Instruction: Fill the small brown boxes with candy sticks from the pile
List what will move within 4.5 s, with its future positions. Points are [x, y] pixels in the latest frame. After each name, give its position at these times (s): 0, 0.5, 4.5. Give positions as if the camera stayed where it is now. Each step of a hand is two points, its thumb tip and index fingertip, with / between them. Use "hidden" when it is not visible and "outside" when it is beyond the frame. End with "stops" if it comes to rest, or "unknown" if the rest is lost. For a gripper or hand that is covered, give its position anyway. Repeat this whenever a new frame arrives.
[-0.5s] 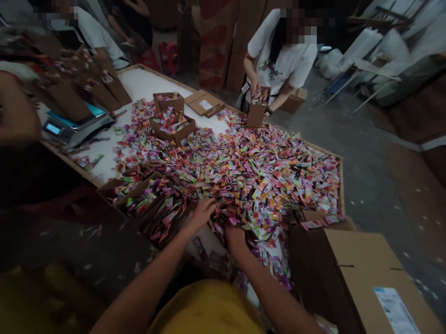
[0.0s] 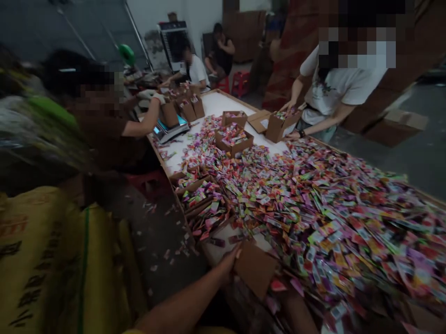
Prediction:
small brown cardboard box with white label: [256, 269] [194, 221] [201, 212]
left hand: [241, 244]/[250, 255] [189, 229]/[191, 227] [251, 273]/[258, 253]
right hand: [270, 294]/[261, 289] [203, 218]/[201, 219] outside/[307, 327]

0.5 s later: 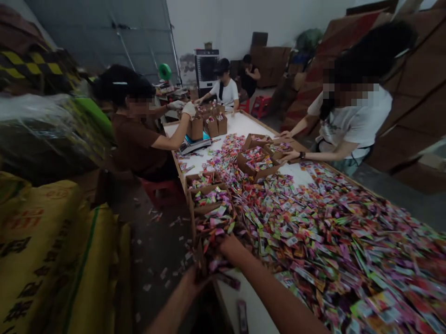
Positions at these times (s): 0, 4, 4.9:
small brown cardboard box with white label: [213, 254] [224, 248] [224, 248]
left hand: [203, 260]/[205, 258] outside/[293, 322] outside
right hand: [222, 252]/[219, 252] outside outside

